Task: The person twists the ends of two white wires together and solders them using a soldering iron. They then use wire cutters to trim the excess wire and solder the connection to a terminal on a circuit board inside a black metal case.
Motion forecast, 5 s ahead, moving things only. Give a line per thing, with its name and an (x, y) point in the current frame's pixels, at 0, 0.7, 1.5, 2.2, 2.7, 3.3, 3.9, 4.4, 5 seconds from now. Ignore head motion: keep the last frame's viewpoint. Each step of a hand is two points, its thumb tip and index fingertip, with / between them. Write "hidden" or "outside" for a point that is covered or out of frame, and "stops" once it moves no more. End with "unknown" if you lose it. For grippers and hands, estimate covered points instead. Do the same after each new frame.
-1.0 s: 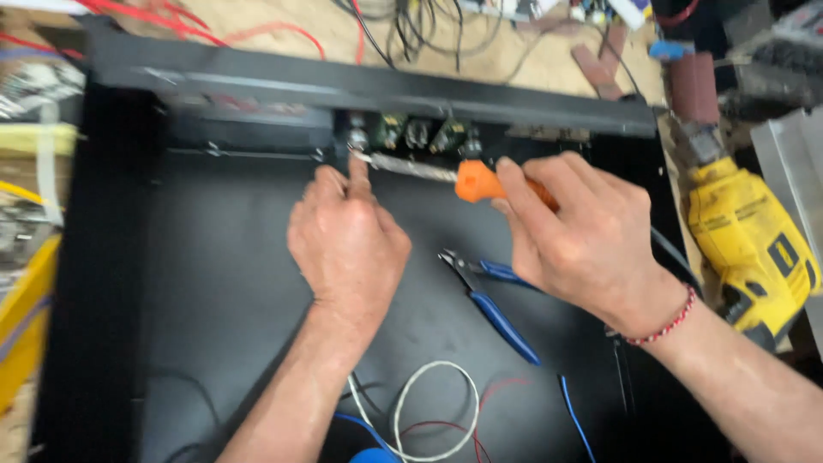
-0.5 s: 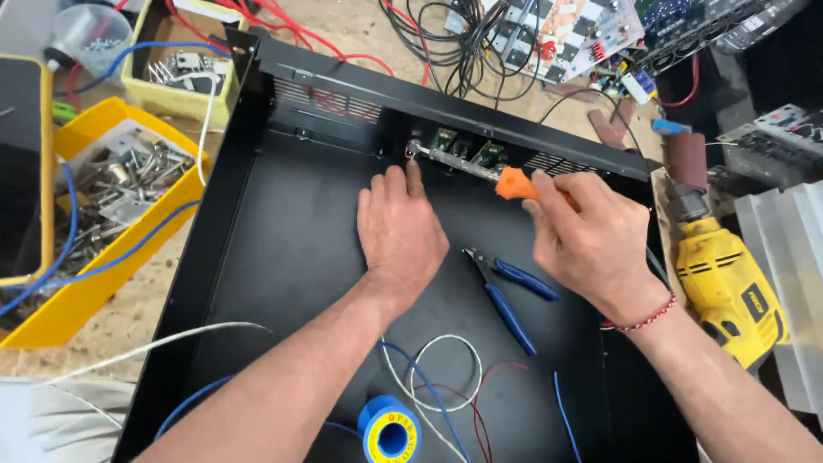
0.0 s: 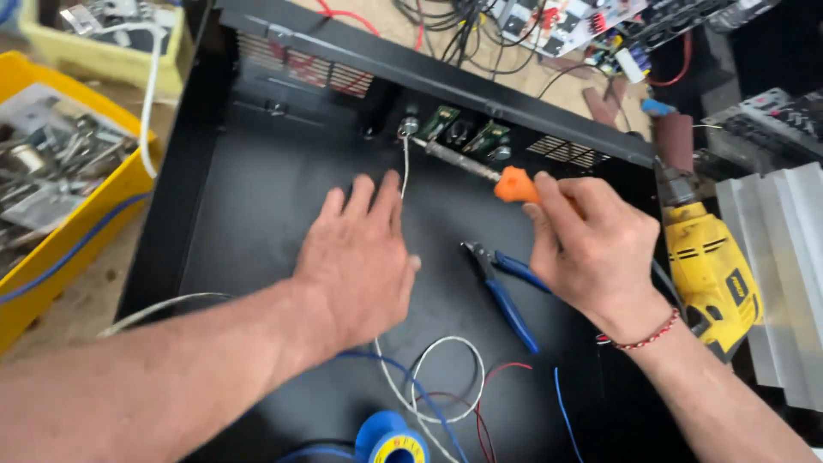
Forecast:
orange-handled soldering iron: (513, 185) (502, 183) (497, 182) (498, 184) (497, 182) (492, 181) (489, 181) (488, 182) (522, 171)
left hand: (415, 261)/(390, 201) (420, 258)/(409, 181) (414, 262)/(404, 184) (412, 264)/(404, 188) (413, 266)/(405, 191) stops
right hand: (540, 199)/(538, 177) (529, 196)/(523, 173) (523, 195)/(522, 175) (521, 196)/(522, 177) (522, 197)/(521, 176) (516, 194)/(516, 174) (512, 195)/(512, 175) (513, 197)/(513, 176) (542, 191)/(550, 166)

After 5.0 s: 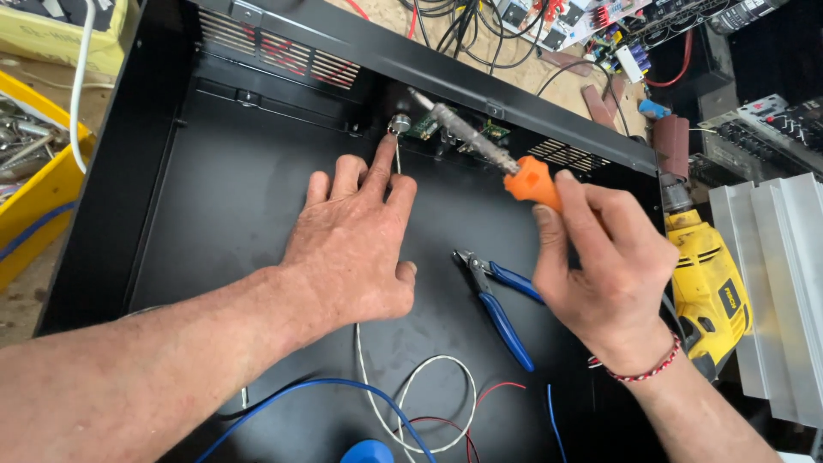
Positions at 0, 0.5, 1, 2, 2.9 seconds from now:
orange-handled soldering iron: (527, 179) (562, 165) (575, 164) (600, 160) (608, 160)
left hand: (400, 276)/(395, 199) (401, 277)/(393, 202) (400, 277)/(390, 208) (405, 260)/(389, 188) (410, 277)/(387, 192)
right hand: (548, 201)/(560, 175) (587, 189)/(601, 165) (595, 189)/(612, 167) (616, 189)/(642, 165) (625, 186)/(651, 165)

